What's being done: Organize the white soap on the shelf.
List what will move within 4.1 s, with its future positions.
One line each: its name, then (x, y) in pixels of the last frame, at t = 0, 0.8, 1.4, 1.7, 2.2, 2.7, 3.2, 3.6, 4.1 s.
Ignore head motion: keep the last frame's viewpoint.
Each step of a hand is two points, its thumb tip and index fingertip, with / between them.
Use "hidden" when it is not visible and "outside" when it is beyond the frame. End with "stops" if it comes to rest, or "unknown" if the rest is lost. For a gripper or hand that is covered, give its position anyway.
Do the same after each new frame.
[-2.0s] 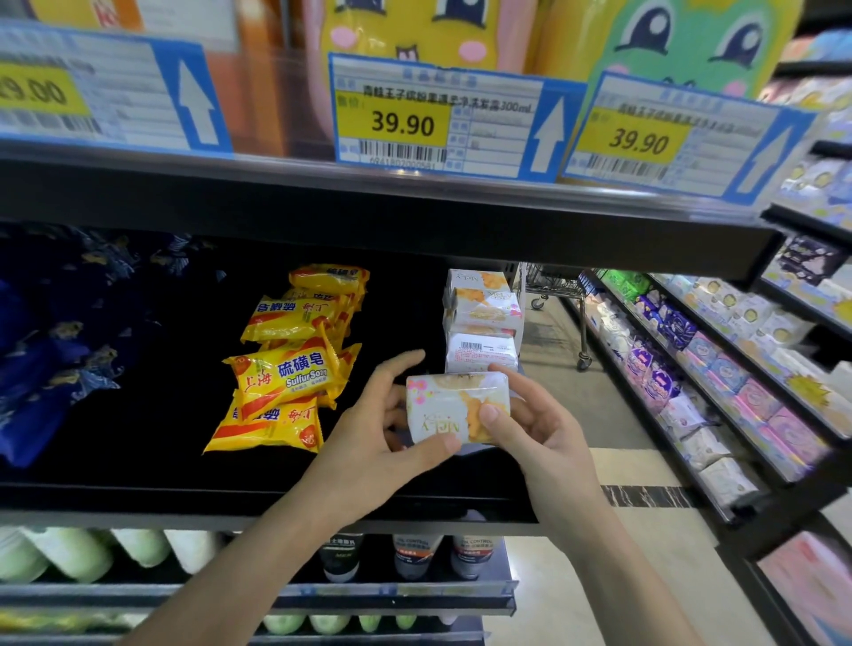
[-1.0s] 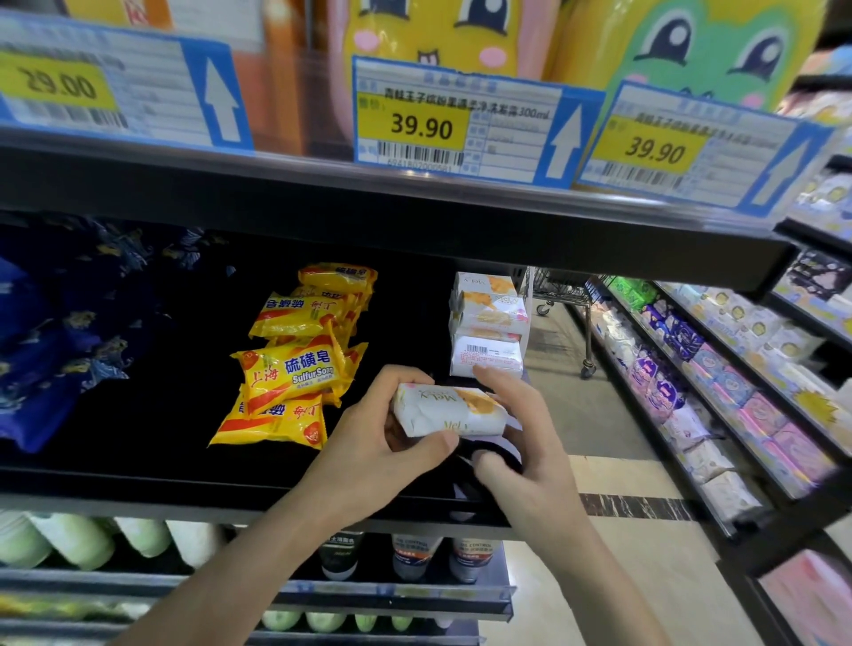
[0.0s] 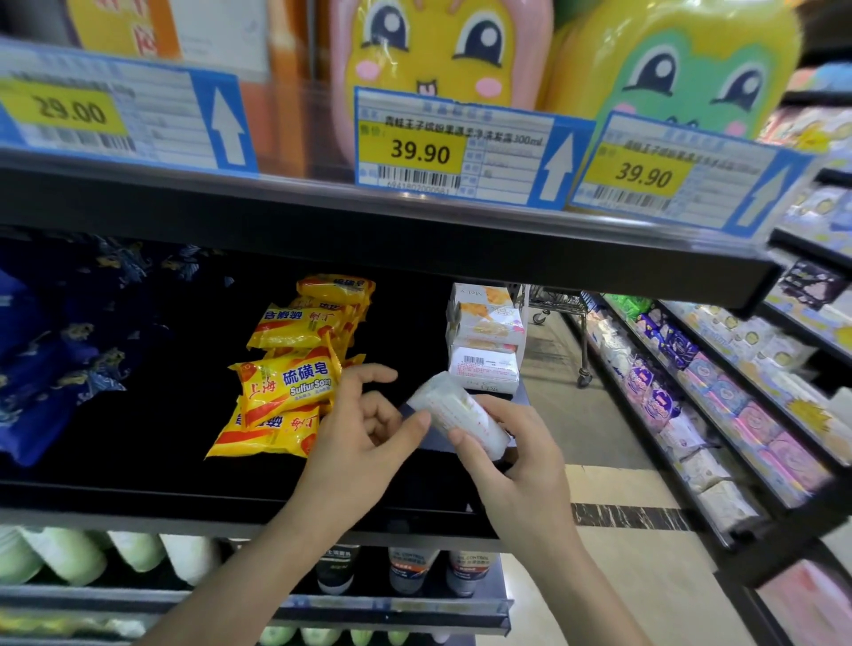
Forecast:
white wrapped soap bar: (459, 414) (395, 389) stops
white wrapped soap bar: (483, 370) (477, 366) (480, 379) (482, 398) (447, 437) (455, 443) (449, 447) (450, 446) (449, 456)
left hand: (425, 418)/(398, 381) (413, 413)/(396, 438) (417, 418)/(402, 436) (456, 455)/(432, 376) (436, 477)/(433, 400) (442, 495)/(427, 381) (438, 475)/(445, 421) (448, 469)/(443, 416) (444, 460)/(440, 418)
right hand: (457, 433)/(464, 402) (477, 379)/(465, 347) (481, 402)/(492, 371) (481, 439)/(502, 379) (462, 489)/(498, 395) (467, 489)/(486, 413) (473, 469)/(474, 420) (468, 486)/(492, 400) (473, 487)/(488, 406)

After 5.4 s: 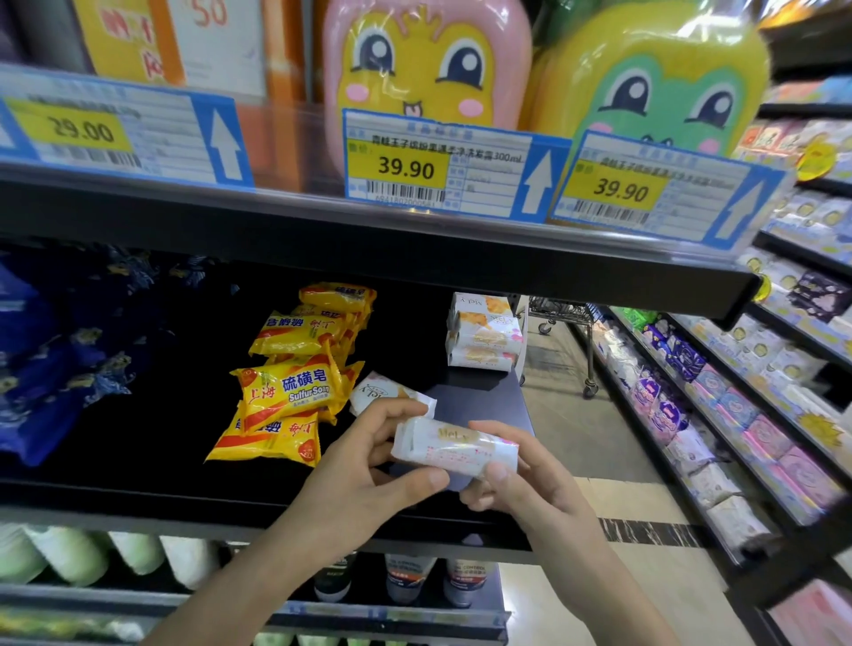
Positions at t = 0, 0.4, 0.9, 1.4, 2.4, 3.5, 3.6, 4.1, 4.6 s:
white wrapped soap bar: (393, 397) (393, 397) (388, 403) (475, 527) hidden outside outside outside outside
white wrapped soap bar: (455, 449) (437, 452) (363, 479) (314, 536) outside outside outside outside outside
left hand: (442, 478)/(427, 412) (441, 455)/(429, 419) (386, 486)/(387, 440) (361, 524)/(385, 488) outside outside outside outside outside
right hand: (488, 463)/(470, 428) (488, 441)/(451, 445) (390, 427)/(397, 368) (478, 543)/(509, 482) unknown

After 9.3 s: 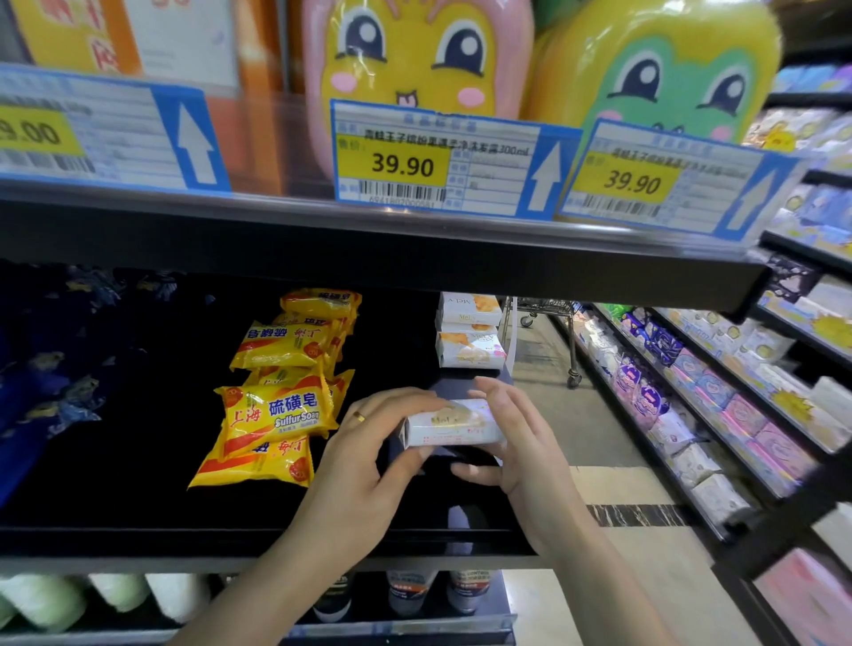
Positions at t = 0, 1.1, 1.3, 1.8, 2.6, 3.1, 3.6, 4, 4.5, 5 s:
white wrapped soap bar: (453, 424) (443, 423) (448, 423) (439, 424) (420, 422) (434, 390) (387, 380) stops
white wrapped soap bar: (471, 350) (471, 350) (471, 350) (471, 350) (471, 350) (471, 350) (471, 350) (465, 349) (462, 366) (430, 416)
left hand: (421, 443)/(441, 398) (400, 403)/(405, 369) (417, 453)/(403, 362) (431, 443)/(433, 400) (406, 405)/(408, 394) (389, 403)/(385, 379) (403, 432)/(416, 435) (406, 441)/(421, 439) (410, 411)/(411, 395) (410, 420)/(406, 384)
right hand: (487, 396)/(468, 385) (458, 451)/(469, 393) (469, 436)/(470, 395) (481, 395)/(455, 409) (427, 475)/(441, 386) (442, 426)/(459, 389) (401, 392)/(412, 374) (471, 375)/(465, 342) (479, 391)/(472, 357) (446, 457)/(481, 375)

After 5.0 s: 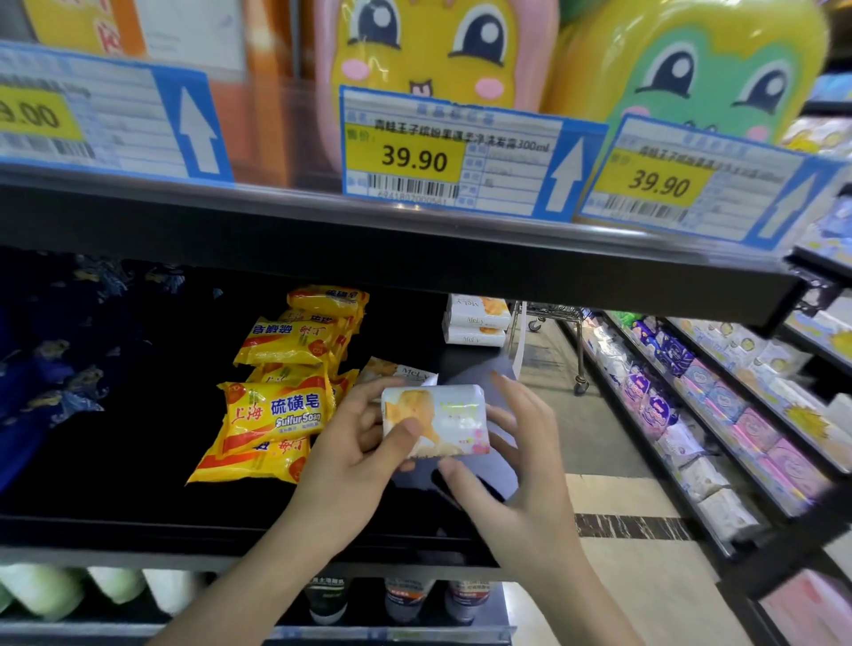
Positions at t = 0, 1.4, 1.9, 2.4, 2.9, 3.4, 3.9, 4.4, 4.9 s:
white wrapped soap bar: (434, 420) (453, 438) (448, 431) (442, 437) (460, 422) (464, 431) (449, 436) (460, 407) (394, 363)
left hand: (413, 424)/(411, 387) (436, 458)/(450, 416) (433, 439)/(431, 401) (422, 430)/(421, 381) (429, 466)/(427, 370) (441, 454)/(435, 389) (429, 433)/(429, 410) (405, 411)/(425, 414) (415, 494)/(426, 467)
right hand: (449, 464)/(488, 381) (495, 435)/(497, 385) (462, 475)/(493, 381) (459, 487)/(459, 420) (475, 449)/(477, 405) (506, 416)/(466, 420) (472, 448)/(490, 388) (461, 445)/(465, 389) (397, 377)/(386, 343)

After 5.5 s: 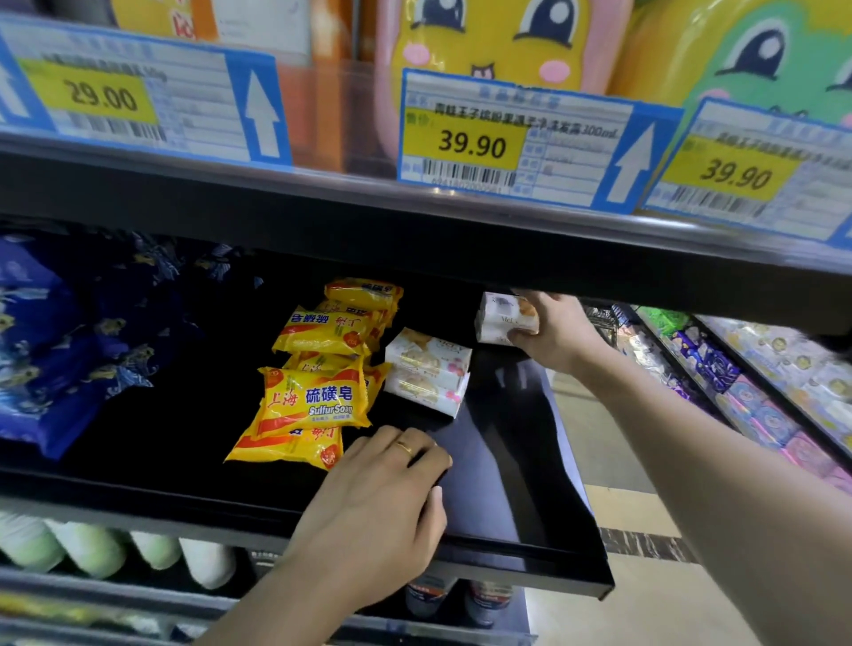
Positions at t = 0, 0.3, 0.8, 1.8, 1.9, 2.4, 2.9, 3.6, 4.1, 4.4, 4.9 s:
white wrapped soap bar: (510, 312) (507, 311) (506, 379) (479, 472) (478, 475) (479, 476) (496, 475) (493, 469) (485, 468) (480, 473) (499, 456)
left hand: (434, 495)/(442, 472) (439, 489)/(446, 465) (456, 483)/(447, 400) (464, 492)/(462, 440) (460, 491)/(460, 443) (450, 468)/(453, 416) (459, 512)/(463, 406) (451, 473)/(460, 428) (445, 448)/(453, 424) (438, 443)/(456, 428) (440, 449)/(443, 405)
right hand: (513, 336)/(521, 312) (511, 328)/(512, 304) (501, 411)/(507, 368) (487, 518)/(515, 419) (488, 515)/(512, 420) (492, 520)/(488, 451) (504, 500)/(504, 446) (502, 484)/(503, 436) (483, 522)/(522, 419) (480, 521)/(479, 458) (494, 481)/(497, 437)

